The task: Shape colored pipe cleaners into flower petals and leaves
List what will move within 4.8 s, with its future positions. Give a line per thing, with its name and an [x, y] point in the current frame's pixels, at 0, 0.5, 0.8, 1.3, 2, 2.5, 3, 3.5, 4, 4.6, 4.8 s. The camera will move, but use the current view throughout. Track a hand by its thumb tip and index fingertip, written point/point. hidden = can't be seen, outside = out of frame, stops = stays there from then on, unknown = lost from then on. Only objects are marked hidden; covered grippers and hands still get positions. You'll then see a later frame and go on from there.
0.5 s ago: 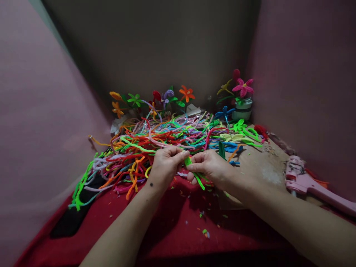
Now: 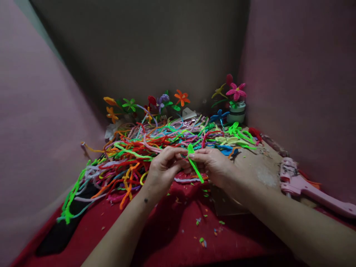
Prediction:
left hand: [187, 160]/[189, 152] [191, 167]/[200, 165] [187, 164]/[189, 164] [188, 166]/[190, 170] [189, 165]/[193, 166] [187, 164]/[178, 148] [188, 166]/[188, 166] [187, 167]/[190, 153] [190, 171]/[194, 160] [194, 164]/[188, 174] [194, 167]/[190, 176]
right hand: [188, 157]/[188, 159] [191, 154]/[195, 156] [191, 156]/[194, 160] [191, 160]/[194, 168] [192, 161]/[192, 165] [190, 159]/[191, 164] [188, 163]/[186, 164] [189, 159]/[189, 158] [188, 158]/[191, 159] [190, 152]/[192, 156] [190, 152]/[193, 155]

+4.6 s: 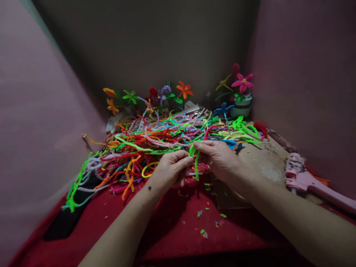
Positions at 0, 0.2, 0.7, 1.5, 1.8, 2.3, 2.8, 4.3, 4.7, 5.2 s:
bright green pipe cleaner: [193, 152] [194, 153] [193, 154] [184, 145] [182, 145] [187, 145] [188, 146] [193, 154] [191, 155] [187, 155]
left hand: [197, 157]/[190, 168] [196, 160]/[192, 169] [193, 159]/[190, 163] [184, 151]/[183, 152] [182, 151]/[180, 153] [187, 154]/[188, 156] [189, 155]/[189, 153] [185, 162]/[182, 165] [185, 159]/[184, 156] [186, 153]/[185, 150]
right hand: [193, 145]/[194, 150] [193, 145]/[195, 149] [192, 146]/[194, 151] [183, 164]/[186, 164] [187, 156]/[190, 159] [190, 149]/[191, 151] [190, 151]/[190, 152] [191, 151]/[198, 153] [189, 150]/[197, 155] [185, 161]/[186, 165]

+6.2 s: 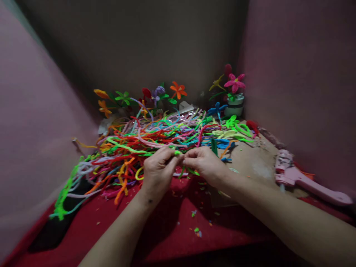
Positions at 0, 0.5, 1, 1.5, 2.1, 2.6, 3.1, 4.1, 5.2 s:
bright green pipe cleaner: [180, 156] [181, 160] [186, 152] [192, 144] [185, 147] [186, 152] [190, 155] [181, 157] [180, 158]
left hand: [182, 157]/[182, 160] [183, 154]/[183, 159] [188, 159]/[185, 161] [183, 156]/[177, 144] [187, 154]/[185, 161] [184, 159]/[183, 163] [183, 163]/[188, 163] [190, 159]/[182, 166] [187, 162]/[181, 164]
right hand: [181, 162]/[186, 169] [183, 165]/[190, 169] [183, 156]/[189, 160] [188, 147]/[192, 149] [188, 151]/[188, 156] [188, 159]/[189, 160] [189, 160]/[189, 160] [187, 150]/[185, 154] [182, 154]/[184, 158]

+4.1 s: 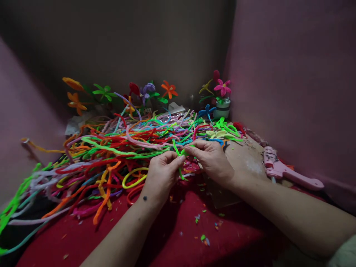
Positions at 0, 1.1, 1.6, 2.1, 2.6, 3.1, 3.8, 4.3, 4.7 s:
bright green pipe cleaner: [181, 155] [180, 156] [183, 151] [179, 158] [184, 149] [189, 147] [190, 141] [186, 149] [184, 151]
left hand: [190, 157]/[181, 166] [188, 160]/[180, 163] [191, 157]/[183, 154] [181, 155]/[182, 158] [178, 148]/[178, 148] [184, 154]/[182, 155] [199, 158]/[193, 164] [183, 151]/[180, 154] [184, 151]/[180, 150]
right hand: [187, 147]/[185, 152] [184, 151]/[184, 157] [183, 150]/[189, 158] [177, 164]/[184, 173] [181, 153]/[187, 162] [186, 147]/[190, 153] [189, 143]/[194, 150] [185, 151]/[188, 154] [182, 154]/[184, 156]

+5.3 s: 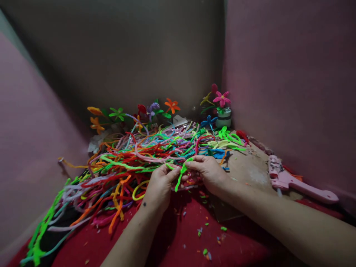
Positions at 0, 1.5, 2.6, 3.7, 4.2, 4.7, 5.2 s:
bright green pipe cleaner: [184, 168] [184, 166] [189, 165] [190, 161] [185, 165] [187, 163] [187, 163]
left hand: [184, 168]/[179, 171] [187, 171]/[185, 174] [183, 175]/[188, 173] [184, 173]/[185, 175] [182, 174]/[184, 183] [180, 168]/[183, 174] [184, 175]/[185, 184]
right hand: [184, 164]/[187, 166] [185, 164]/[191, 168] [185, 170]/[188, 173] [184, 166]/[188, 172] [182, 173]/[183, 176] [184, 167]/[189, 172] [184, 167]/[187, 173]

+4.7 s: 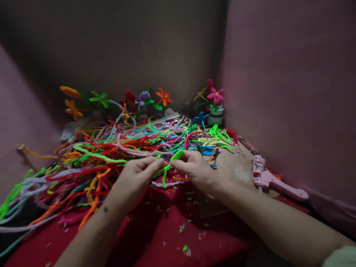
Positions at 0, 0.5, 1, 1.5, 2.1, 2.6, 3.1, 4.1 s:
bright green pipe cleaner: [174, 159] [174, 159] [181, 156] [175, 156] [169, 165] [170, 167] [172, 162] [174, 157]
left hand: [165, 164]/[169, 171] [169, 171]/[169, 182] [167, 172]/[167, 169] [156, 163]/[161, 160] [171, 171]/[172, 178] [169, 171]/[168, 180] [170, 171]/[168, 182] [174, 174]/[171, 179]
right hand: [169, 163]/[175, 168] [170, 164]/[173, 169] [174, 161]/[183, 165] [174, 157]/[181, 162] [171, 156]/[170, 162] [171, 161]/[167, 163] [169, 166]/[174, 176] [170, 162]/[177, 169]

